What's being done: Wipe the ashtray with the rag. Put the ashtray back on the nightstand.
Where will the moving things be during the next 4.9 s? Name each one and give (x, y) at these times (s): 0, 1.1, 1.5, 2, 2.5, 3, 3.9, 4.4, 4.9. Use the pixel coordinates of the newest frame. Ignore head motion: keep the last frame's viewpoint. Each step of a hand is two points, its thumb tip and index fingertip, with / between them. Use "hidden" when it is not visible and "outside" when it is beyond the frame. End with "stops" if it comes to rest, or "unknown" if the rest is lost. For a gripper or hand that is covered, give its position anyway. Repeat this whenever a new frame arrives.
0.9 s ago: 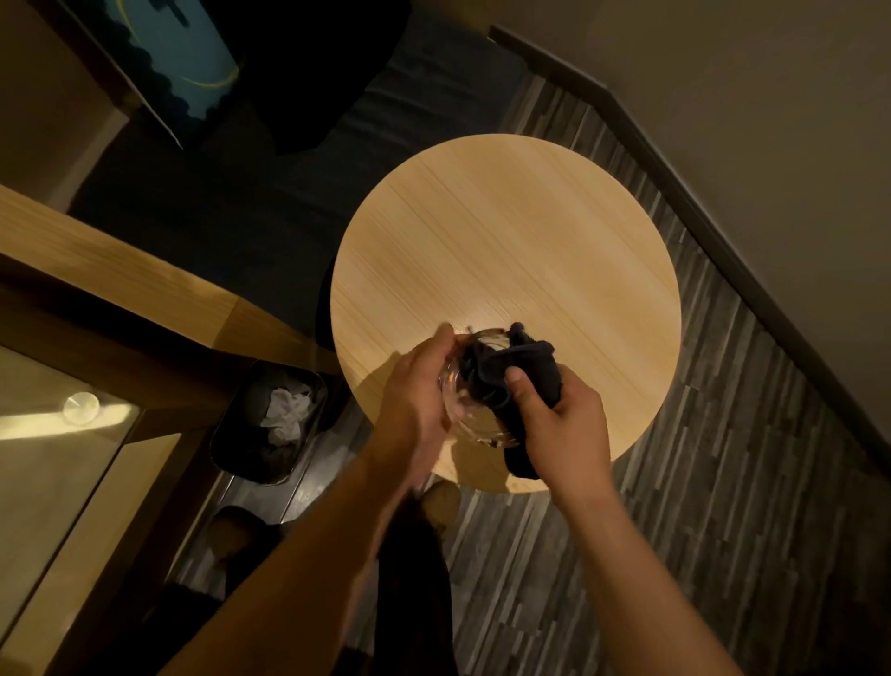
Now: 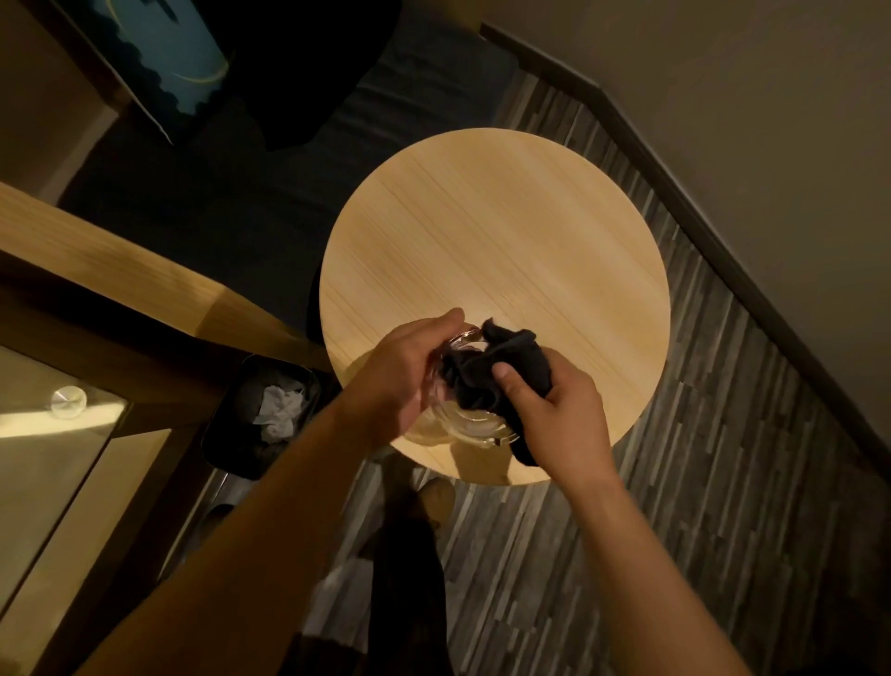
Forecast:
clear glass ashtray: (477, 387) (488, 364) (464, 369) (465, 371) (465, 371) (452, 354) (398, 375) (224, 426) outside
dark cloth rag: (501, 376) (502, 342) (480, 368) (478, 359) (492, 373) (559, 361) (484, 384) (478, 379) (478, 379)
left hand: (455, 316)/(485, 338) (446, 328)/(477, 322) (412, 336)/(448, 336) (418, 342)/(445, 345) (413, 337)/(446, 344) (397, 317)/(434, 328) (331, 344)/(377, 345) (128, 412)/(205, 382) outside
right hand: (499, 364)/(501, 363) (490, 326)/(513, 338) (465, 379)/(484, 352) (450, 350)/(491, 348) (485, 371)/(492, 372) (554, 353)/(554, 333) (503, 362)/(503, 370) (292, 425)/(279, 418) outside

